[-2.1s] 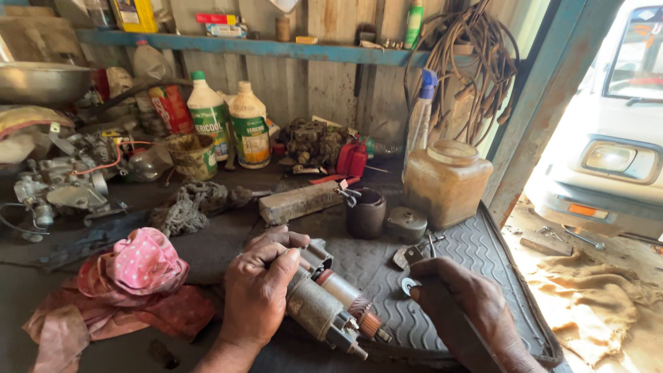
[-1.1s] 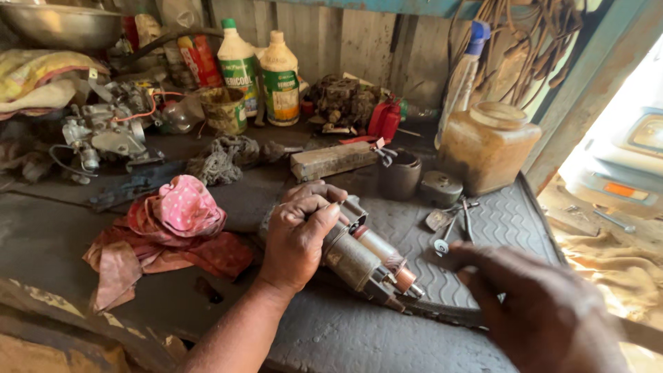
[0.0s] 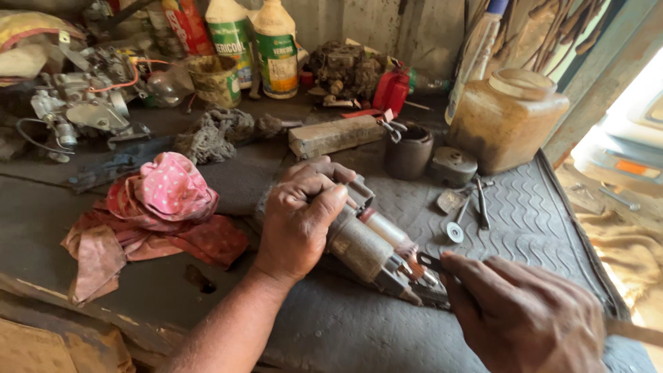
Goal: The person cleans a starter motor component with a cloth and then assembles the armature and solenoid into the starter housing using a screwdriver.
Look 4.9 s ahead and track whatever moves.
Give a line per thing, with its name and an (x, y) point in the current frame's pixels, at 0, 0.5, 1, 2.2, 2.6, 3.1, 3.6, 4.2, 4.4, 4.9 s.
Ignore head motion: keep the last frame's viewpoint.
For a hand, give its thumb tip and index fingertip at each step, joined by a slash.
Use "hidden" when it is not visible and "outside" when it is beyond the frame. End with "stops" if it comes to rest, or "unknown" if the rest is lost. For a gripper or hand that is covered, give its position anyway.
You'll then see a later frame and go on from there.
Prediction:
hacksaw blade: (549, 303) (550, 305) (564, 316) (568, 315) (563, 314) (542, 309) (542, 310) (542, 321) (549, 318) (539, 314)
left hand: (340, 190)/(346, 200) (336, 185)/(343, 197) (335, 186)/(338, 200) (336, 190)/(343, 202) (336, 191)/(343, 205) (335, 198)/(341, 210) (334, 198)/(343, 211) (335, 194)/(338, 208) (331, 193)/(336, 208) (334, 200)/(342, 168)
right hand: (446, 279)/(449, 258) (445, 274)/(446, 258) (467, 279)/(467, 264) (444, 283)/(444, 262) (453, 278)/(453, 263) (443, 280)/(445, 259) (444, 278)/(444, 257) (451, 286)/(455, 268) (466, 284)/(473, 269) (451, 286)/(459, 267)

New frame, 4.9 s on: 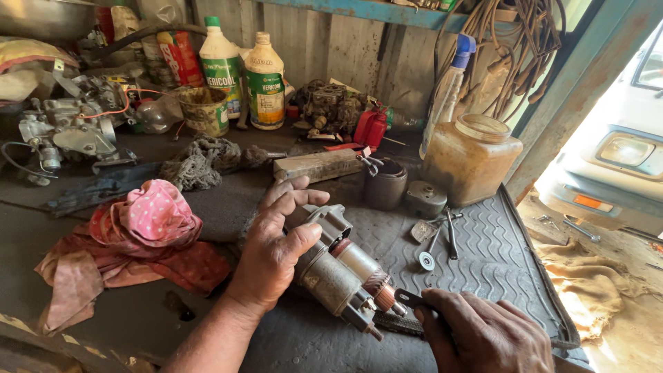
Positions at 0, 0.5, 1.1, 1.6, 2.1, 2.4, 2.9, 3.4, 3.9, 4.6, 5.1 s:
starter motor with exposed armature: (323, 264) (323, 265) (329, 258) (337, 277) stops
hacksaw blade: (497, 340) (498, 342) (524, 353) (559, 365) (451, 260) (527, 255) (473, 308) (437, 344) outside (385, 342) (413, 253)
left hand: (316, 232)/(323, 202) (299, 204)/(280, 188) (288, 191)/(286, 183) (297, 235)/(279, 199) (492, 307)/(469, 234) (486, 288)/(483, 262) (519, 270)/(512, 256) (485, 263)/(482, 256) outside (459, 318)/(463, 314) (436, 221)/(435, 183)
right hand: (421, 314)/(429, 296) (419, 313)/(430, 301) (415, 323)/(424, 307) (442, 302)/(441, 292) (465, 223)/(467, 207) (455, 218)/(466, 206) (413, 257)/(417, 228) (411, 253)/(413, 228) (410, 251)/(415, 226) (411, 258)/(417, 232) (490, 214)/(458, 192)

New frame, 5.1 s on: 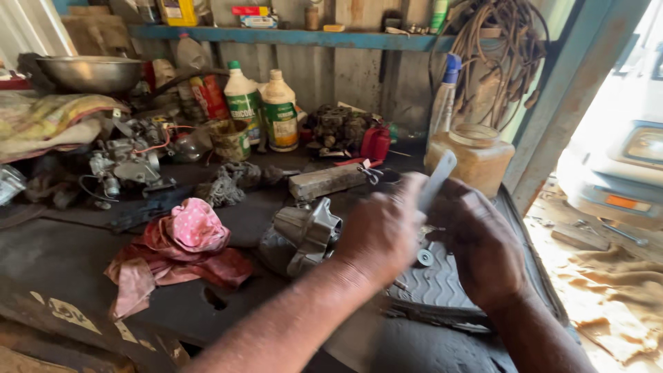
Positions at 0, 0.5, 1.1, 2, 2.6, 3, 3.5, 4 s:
starter motor with exposed armature: (308, 236) (308, 236) (323, 239) stops
hacksaw blade: (404, 238) (566, 201) (465, 282) (463, 288) (457, 288) (457, 286) (462, 287) (473, 299)
left hand: (421, 211)/(419, 180) (382, 167)/(370, 151) (365, 213)/(368, 219) (368, 218)/(372, 222) stops
right hand: (468, 203)/(442, 187) (554, 161)/(543, 159) (419, 272)/(409, 248) (426, 280)/(400, 253) (421, 274)/(401, 254) (425, 278)/(399, 253) (422, 284)/(400, 256) (438, 293)/(416, 268)

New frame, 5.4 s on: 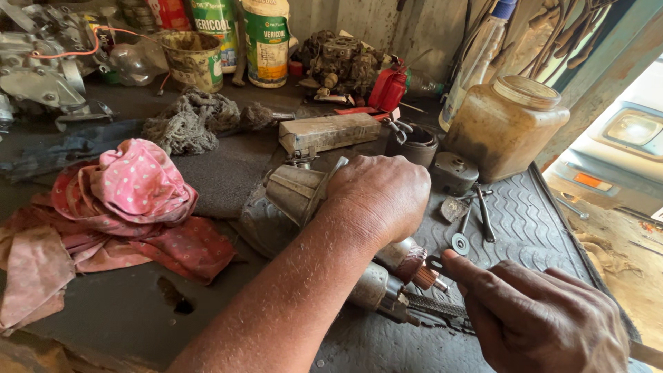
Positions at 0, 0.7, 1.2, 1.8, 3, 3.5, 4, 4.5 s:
hacksaw blade: (539, 319) (543, 325) (539, 325) (541, 328) (559, 326) (568, 320) (564, 319) (562, 325)
left hand: (400, 202)/(402, 201) (398, 197)/(402, 198) (398, 201)/(401, 200) (400, 194)/(402, 195) (403, 196)/(403, 199) (419, 221)/(400, 205) (409, 214)/(408, 208) (408, 221)/(408, 213)
right hand: (468, 289)/(447, 255) (473, 286)/(454, 250) (474, 291)/(455, 257) (467, 290)/(447, 256) (462, 292)/(445, 256) (462, 283)/(446, 250) (464, 291)/(448, 252) (475, 290)/(463, 256)

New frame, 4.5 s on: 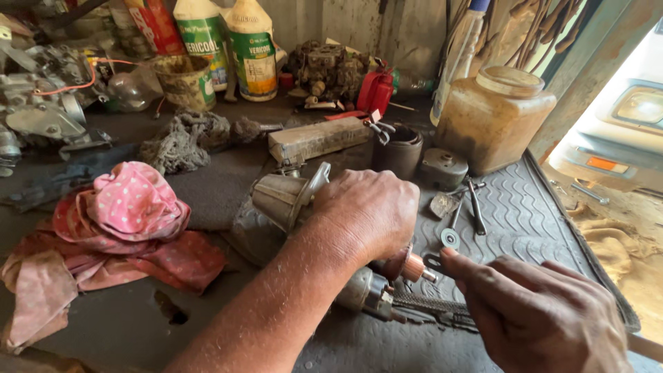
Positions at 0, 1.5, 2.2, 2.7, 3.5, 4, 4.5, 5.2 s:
starter motor with exposed armature: (336, 240) (330, 234) (330, 229) (332, 228) (322, 236) (329, 239) (329, 236) (329, 211)
hacksaw blade: (549, 313) (583, 270) (549, 275) (543, 276) (592, 281) (602, 291) (582, 285) (580, 268)
left hand: (395, 220)/(396, 212) (395, 194)/(388, 194) (404, 206)/(377, 205) (403, 207)/(380, 201) (396, 213)/(368, 207) (406, 213)/(376, 210) (405, 206)/(378, 204) (402, 172)/(365, 173)
right hand: (464, 284)/(450, 250) (445, 252)/(421, 226) (433, 251)/(436, 240) (428, 251)/(437, 243) (423, 243)/(433, 239) (438, 253)/(441, 244) (429, 252)/(433, 239) (433, 229)/(439, 221)

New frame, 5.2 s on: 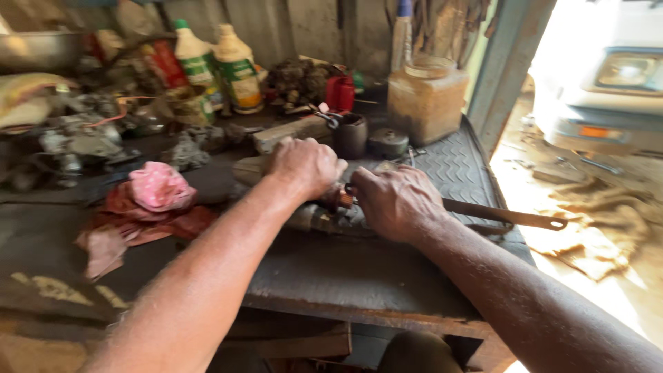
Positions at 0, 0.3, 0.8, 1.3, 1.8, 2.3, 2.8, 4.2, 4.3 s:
starter motor with exposed armature: (298, 195) (301, 195) (302, 201) (302, 203) (301, 207) stops
hacksaw blade: (456, 207) (462, 215) (459, 216) (470, 216) (462, 214) (465, 214) (464, 218) stops
left hand: (345, 161)/(324, 166) (344, 244)/(331, 176) (348, 251)/(336, 178) (334, 183)/(328, 188) (338, 184)/(332, 191) (335, 185)/(333, 191) (337, 188)/(333, 194) (343, 180)/(330, 188) (344, 179)/(332, 188)
right hand: (356, 193)/(363, 188) (365, 203)/(364, 196) (367, 198)/(367, 192) (365, 193)/(370, 195) (363, 204)/(370, 202) stops

